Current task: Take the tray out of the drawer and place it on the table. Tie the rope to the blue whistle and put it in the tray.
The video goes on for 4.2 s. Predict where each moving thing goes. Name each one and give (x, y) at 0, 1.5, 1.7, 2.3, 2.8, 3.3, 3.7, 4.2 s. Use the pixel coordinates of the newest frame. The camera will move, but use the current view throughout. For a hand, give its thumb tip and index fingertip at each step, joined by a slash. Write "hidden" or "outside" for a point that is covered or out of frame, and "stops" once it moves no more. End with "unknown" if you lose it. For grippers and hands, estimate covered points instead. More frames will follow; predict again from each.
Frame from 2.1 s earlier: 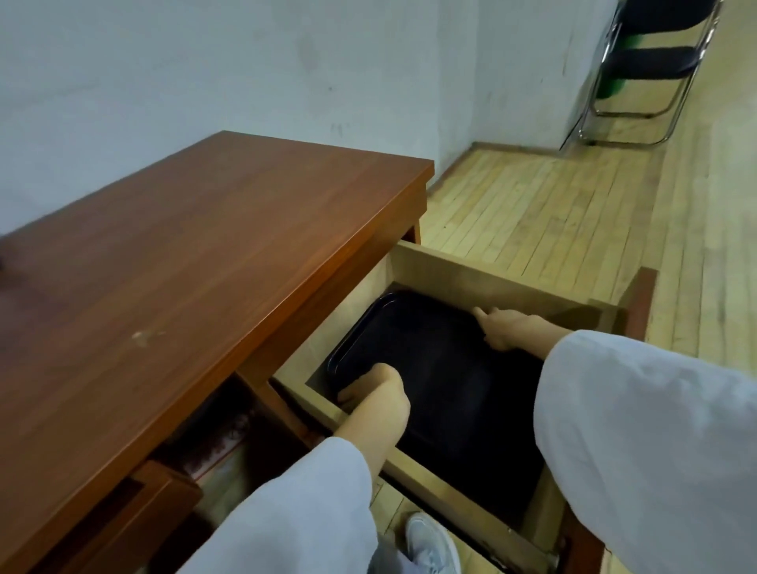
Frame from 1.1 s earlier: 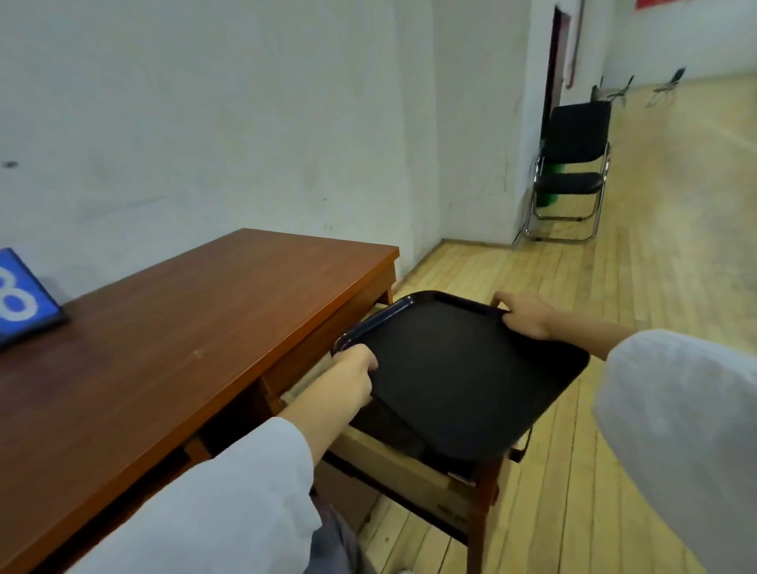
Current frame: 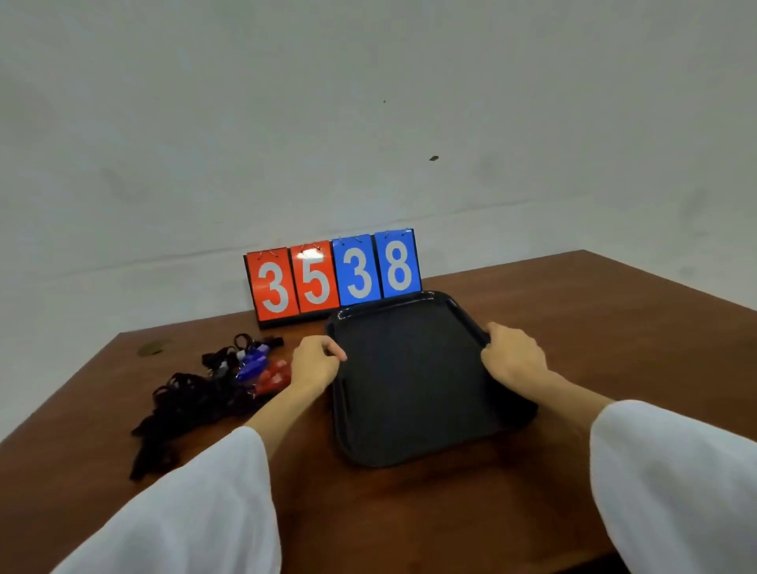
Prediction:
black plastic tray: (420, 374) (384, 376) stops
blue whistle with black cord: hidden (275, 344) (300, 320) (396, 280) (323, 302) (336, 285) (335, 305) (299, 320)
left hand: (327, 359)/(345, 359) (289, 358)/(274, 331) (299, 357)/(296, 320) (198, 373)/(204, 354) (288, 324)/(292, 329) (341, 305)/(355, 323) (311, 324)/(313, 325) (309, 308)/(303, 330)
right hand: (489, 344)/(486, 342) (280, 352)/(280, 356) (300, 330)/(293, 333) (405, 283)/(396, 293) (323, 313)/(320, 315) (343, 302)/(332, 300) (352, 317)/(349, 306) (321, 332)/(314, 331)

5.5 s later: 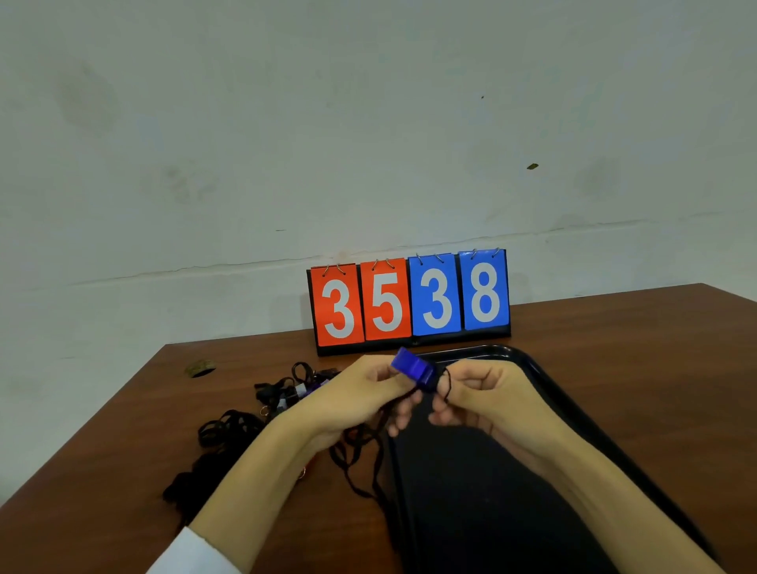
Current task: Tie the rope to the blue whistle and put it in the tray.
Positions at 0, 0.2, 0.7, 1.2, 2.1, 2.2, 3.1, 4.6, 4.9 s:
blue whistle with black cord: (418, 369) (439, 341) (460, 347) (415, 419) (445, 346) (448, 352) (429, 361) (425, 396) (423, 402)
left hand: (422, 374)/(422, 397) (434, 380)/(448, 387) (410, 390)/(426, 412) (408, 369)/(412, 401) (440, 377)/(432, 413) (437, 386)/(426, 410) (421, 366)/(422, 401) (421, 375)/(431, 369) (419, 390)/(424, 382)
right hand: (438, 389)/(424, 388) (453, 361)/(444, 358) (473, 361)/(475, 353) (431, 424)/(427, 418) (460, 366)/(457, 361) (463, 369)/(462, 363) (449, 387)/(438, 386) (427, 403)/(425, 390) (424, 407)/(420, 397)

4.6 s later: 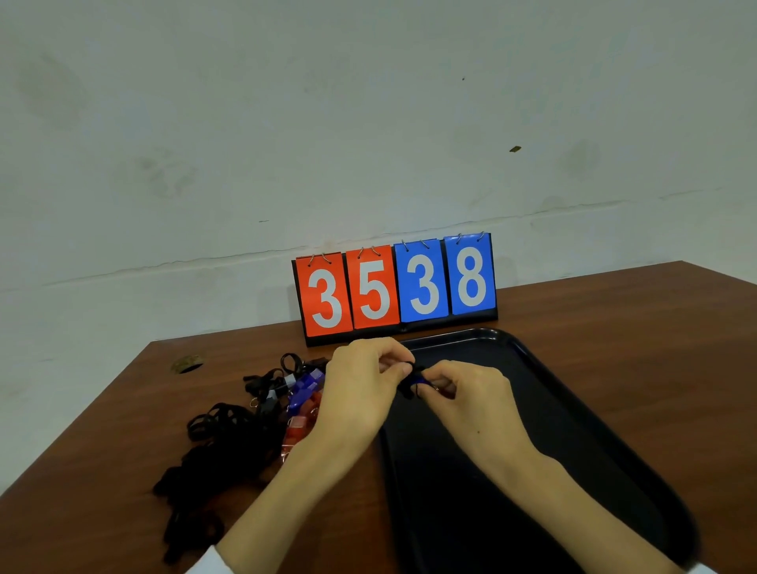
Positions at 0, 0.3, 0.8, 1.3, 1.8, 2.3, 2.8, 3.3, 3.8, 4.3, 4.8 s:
blue whistle with black cord: (412, 380) (410, 386) (400, 394) (411, 396) (398, 406) (393, 400) (391, 387) (412, 366) (414, 367) stops
blue whistle with black cord: (307, 380) (307, 380) (307, 380) (307, 380) (307, 380) (307, 380) (307, 380) (307, 380) (308, 380) (312, 351) (398, 347)
left hand: (407, 360)/(417, 353) (405, 375)/(410, 366) (392, 378)/(401, 372) (408, 368)/(424, 345) (397, 389)/(413, 380) (383, 368)/(392, 362) (388, 373)/(394, 375) (283, 349)/(289, 351) (309, 386)/(301, 388) (316, 345)/(303, 347) (399, 370)/(384, 352)
right hand: (414, 387)/(411, 375) (411, 391)/(407, 381) (402, 403)/(398, 391) (412, 393)/(410, 386) (399, 407)/(397, 399) (403, 404)/(398, 393) (403, 394)/(398, 384) (420, 363)/(421, 367) (426, 355)/(434, 366) (359, 393)/(353, 406) (404, 344)/(386, 344)

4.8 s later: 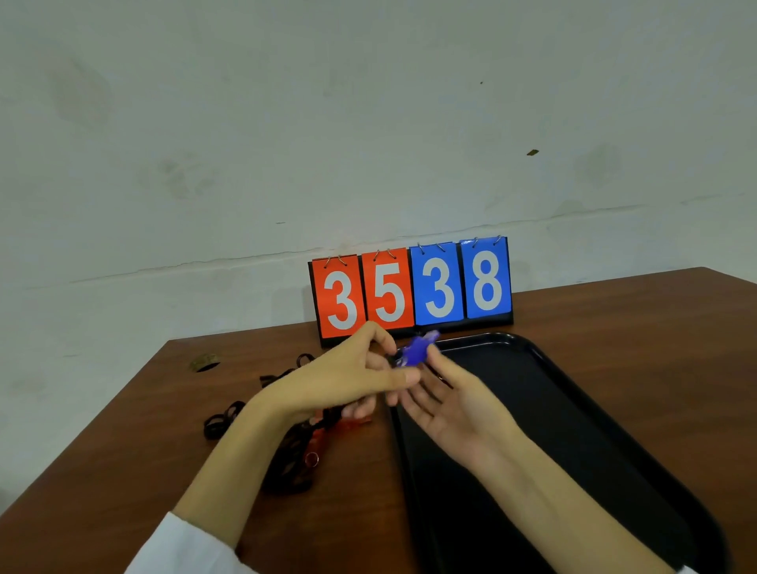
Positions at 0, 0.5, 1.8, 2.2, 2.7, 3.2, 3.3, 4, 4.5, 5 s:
blue whistle with black cord: (416, 350) (483, 332) (392, 311) (443, 325) (392, 401) (429, 341) (433, 349) (391, 402) (438, 345) (437, 356)
left hand: (417, 374)/(402, 355) (281, 330)/(258, 343) (402, 320)/(398, 339) (422, 374)/(419, 385) (393, 365)/(395, 372) (429, 372)/(430, 396) (436, 386)/(431, 410) (410, 367)/(400, 393) (437, 384)/(434, 391) (421, 379)/(422, 386)
right hand: (422, 348)/(403, 348) (494, 319)/(480, 326) (404, 306)/(391, 316) (437, 335)/(430, 330) (414, 406)/(394, 392) (439, 361)/(440, 351) (444, 366)/(451, 355) (415, 413)/(411, 400) (453, 366)/(457, 352) (450, 378)/(454, 361)

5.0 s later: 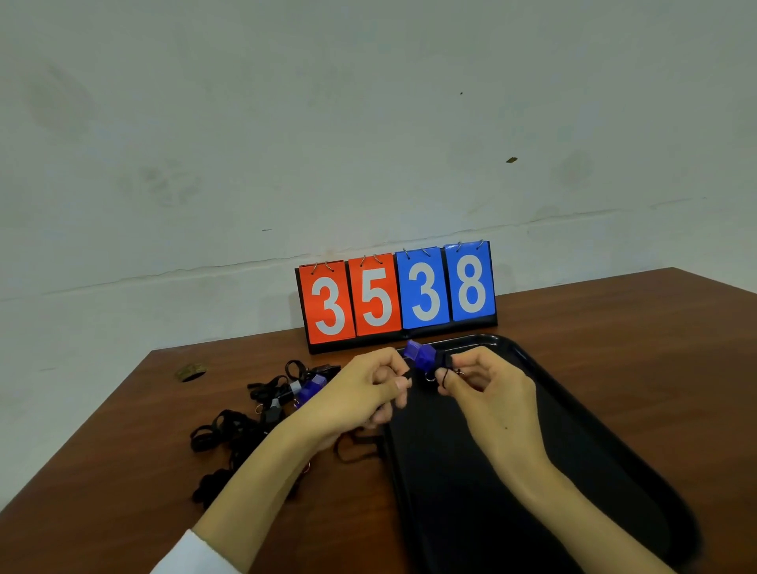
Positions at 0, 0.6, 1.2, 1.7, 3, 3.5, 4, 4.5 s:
blue whistle with black cord: (425, 356) (384, 407) (400, 362) (424, 364) (430, 348) (428, 355) (426, 360) (426, 368)
left hand: (409, 379)/(411, 386) (398, 382)/(396, 382) (404, 383)/(419, 398) (432, 394)/(422, 401) (417, 366)/(421, 347) (416, 353)/(417, 324) (426, 369)/(423, 348) (437, 377)/(425, 363)
right hand: (438, 378)/(441, 361) (405, 414)/(400, 403) (420, 383)/(416, 369) (433, 384)/(435, 368) (442, 371)/(443, 357) (437, 374)/(441, 361) (436, 378)/(438, 368) (430, 386)/(433, 374)

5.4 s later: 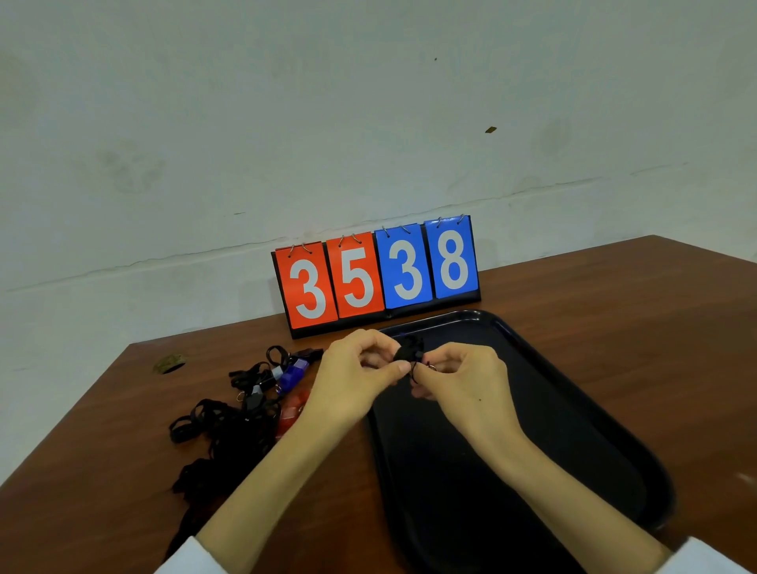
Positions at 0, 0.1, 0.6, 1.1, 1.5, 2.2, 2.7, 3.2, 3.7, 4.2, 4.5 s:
blue whistle with black cord: (412, 347) (412, 347) (412, 347) (412, 347) (412, 347) (412, 347) (396, 345) (394, 350) (394, 350) (394, 350) hidden
blue whistle with black cord: (406, 353) (407, 353) (405, 360) (405, 372) (403, 377) (453, 323) (439, 333) (435, 334) stops
blue whistle with black cord: (292, 375) (292, 375) (292, 375) (292, 375) (292, 375) (292, 375) (292, 375) (293, 373) (294, 371) (304, 340) (403, 348)
left hand: (405, 363)/(402, 350) (403, 356)/(406, 339) (390, 355)/(409, 335) (394, 362)/(413, 346) (395, 362)/(403, 362) (407, 336)/(395, 303) (416, 363)/(406, 329) (365, 336)/(361, 320) (291, 375)/(282, 380) (276, 318)/(280, 324) (401, 349)/(401, 358)
right hand: (412, 366)/(414, 363) (412, 362)/(414, 361) (410, 367)/(412, 364) (410, 374)/(414, 377) (411, 377)/(413, 377) (462, 336)/(463, 337) (442, 337)/(447, 341) (439, 333)/(460, 348) (363, 387)/(361, 378) (372, 381)/(360, 391) (392, 335)/(361, 353)

